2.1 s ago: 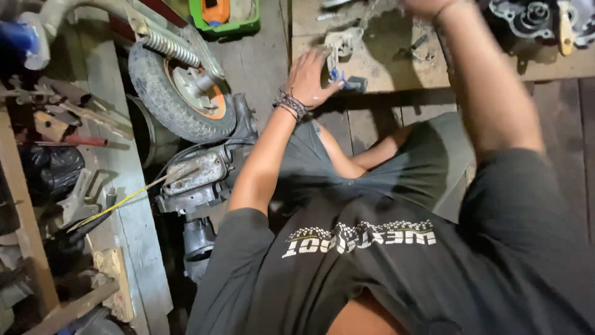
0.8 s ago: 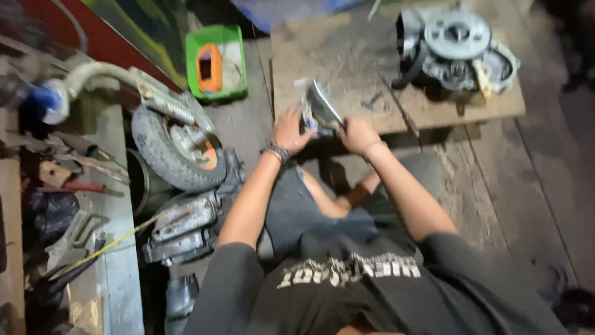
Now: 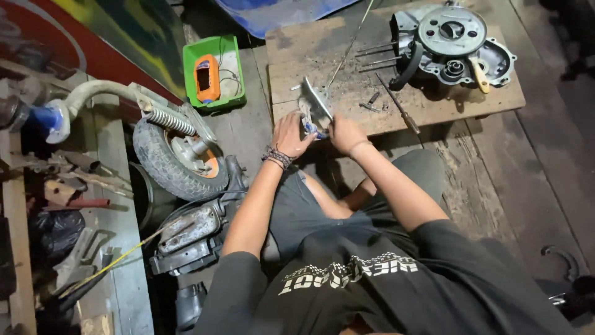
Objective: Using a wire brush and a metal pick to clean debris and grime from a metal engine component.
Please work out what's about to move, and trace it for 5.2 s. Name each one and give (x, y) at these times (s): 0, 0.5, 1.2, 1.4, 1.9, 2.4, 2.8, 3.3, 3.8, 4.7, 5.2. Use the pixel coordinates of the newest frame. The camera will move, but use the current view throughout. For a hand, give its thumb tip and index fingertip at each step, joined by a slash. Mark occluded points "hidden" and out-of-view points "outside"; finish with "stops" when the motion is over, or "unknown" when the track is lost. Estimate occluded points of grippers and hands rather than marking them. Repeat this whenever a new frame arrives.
wire brush with red handle: (318, 101) (316, 104) (327, 118) (318, 83) (335, 82) (322, 99) (335, 102) (319, 108) (337, 111) (364, 121) (353, 115)
metal engine component with blue lever: (309, 115) (306, 115) (303, 116) (303, 111) (303, 109) (303, 110) (304, 109) (301, 112) (303, 108) (323, 102) (312, 104)
left hand: (315, 136)/(302, 115) (313, 136)/(300, 119) (308, 136)/(295, 117) (306, 129)/(293, 109) (305, 126)/(293, 108) (307, 127)/(295, 109) (306, 128)/(296, 109) (305, 128)/(294, 111) (306, 128)/(295, 107) (318, 87)/(309, 84) (301, 90)/(296, 89)
right hand: (331, 127)/(337, 127) (329, 127)/(335, 127) (344, 135)/(350, 133) (328, 106)/(333, 104) (340, 98)/(344, 96) (336, 115)/(342, 117) (352, 116)/(362, 116) (335, 126)/(341, 124) (359, 128)/(364, 130) (371, 149)/(370, 138) (352, 141)/(358, 127)

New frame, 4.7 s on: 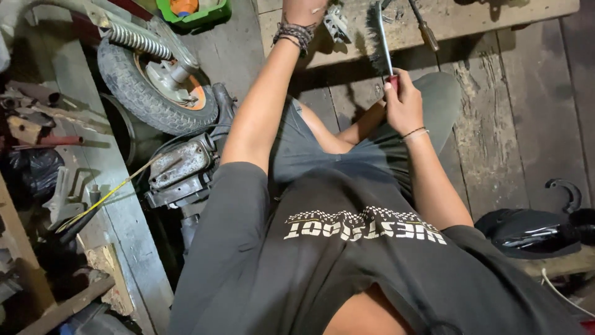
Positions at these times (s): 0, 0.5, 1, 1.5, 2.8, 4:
wire brush with red handle: (384, 48) (371, 40) (350, 40) (393, 20) (343, 48) (325, 48)
metal engine component with blue lever: (332, 20) (318, 23) (311, 30) (313, 34) (313, 34) (317, 44)
left hand: outside (304, 3)/(297, 1) (287, 27)/(283, 19) (286, 39)/(278, 29) (282, 38)/(278, 30) (296, 48)/(287, 45)
right hand: (388, 86)/(388, 71) (366, 74)/(375, 57) (379, 66)/(373, 47) (419, 43)/(414, 26) (384, 73)/(365, 55) (362, 68)/(342, 57)

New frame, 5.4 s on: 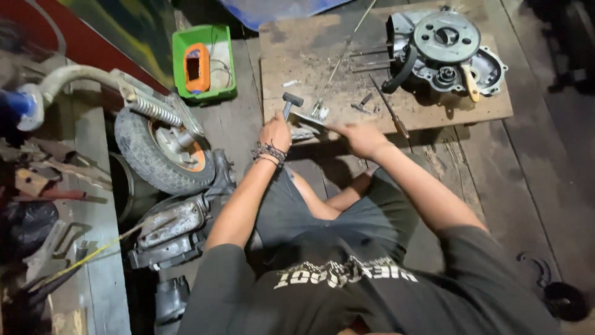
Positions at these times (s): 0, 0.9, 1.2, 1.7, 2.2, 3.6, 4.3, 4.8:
wire brush with red handle: (314, 123) (316, 113) (338, 117) (337, 117) (331, 114) (335, 119) (329, 110) (357, 113)
metal engine component with blue lever: (306, 119) (305, 109) (306, 107) (308, 105) (309, 103) (308, 110) (316, 111) (316, 108)
left hand: (287, 124)/(278, 117) (284, 111)/(281, 106) (282, 109)/(277, 97) (283, 111)/(279, 102) (284, 109)/(282, 107) (286, 117)/(281, 115) (295, 117)/(288, 111) (291, 116)/(285, 113)
right hand: (344, 139)/(327, 127) (344, 133)/(330, 118) (371, 141)/(355, 122) (371, 139)/(352, 120) (364, 132)/(350, 119) (371, 139)/(352, 122) (361, 130)/(345, 114) (356, 133)/(360, 114)

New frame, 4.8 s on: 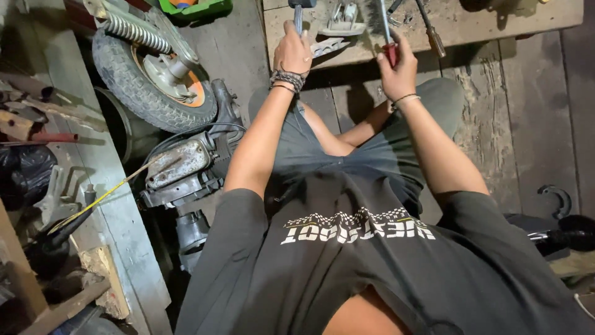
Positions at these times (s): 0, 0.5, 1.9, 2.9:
wire brush with red handle: (386, 28) (380, 20) (394, 9) (339, 25)
metal engine component with blue lever: (333, 22) (327, 19) (319, 4) (326, 5)
left hand: (302, 33)/(294, 31) (294, 10)/(287, 11) outside (305, 19)/(295, 2)
right hand: (382, 56)/(390, 29) (359, 33)/(380, 6) (385, 6)/outside (377, 51)/(362, 37)

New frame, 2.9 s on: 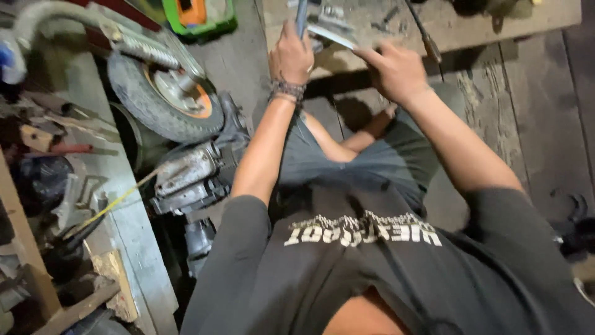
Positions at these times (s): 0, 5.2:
metal engine component with blue lever: (322, 20) (304, 47)
left hand: (302, 34)/(292, 18) (271, 23)/(276, 18)
right hand: (372, 62)/(356, 49) (332, 46)/(344, 39)

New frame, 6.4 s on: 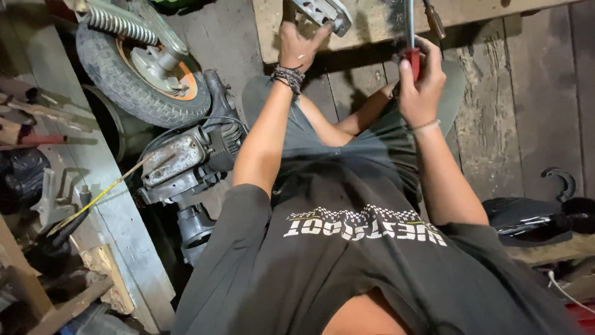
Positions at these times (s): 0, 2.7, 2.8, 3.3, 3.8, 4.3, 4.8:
wire brush with red handle: (410, 33) (440, 26) (433, 42) (388, 46) (389, 46) (389, 41) (383, 39)
metal engine component with blue lever: (322, 11) (352, 16) (353, 17) (355, 12) (357, 21) (358, 2) (369, 6)
left hand: (328, 28)/(300, 33) (364, 16)/outside (364, 16)/outside (364, 19)/outside (364, 20)/outside (362, 16)/outside (365, 30)/outside
right hand: (405, 64)/(413, 39) (432, 21)/(441, 8) (421, 50)/(429, 33) (391, 84)/(393, 71) (397, 76)/(395, 66) (396, 76)/(395, 67) (383, 69)/(385, 63)

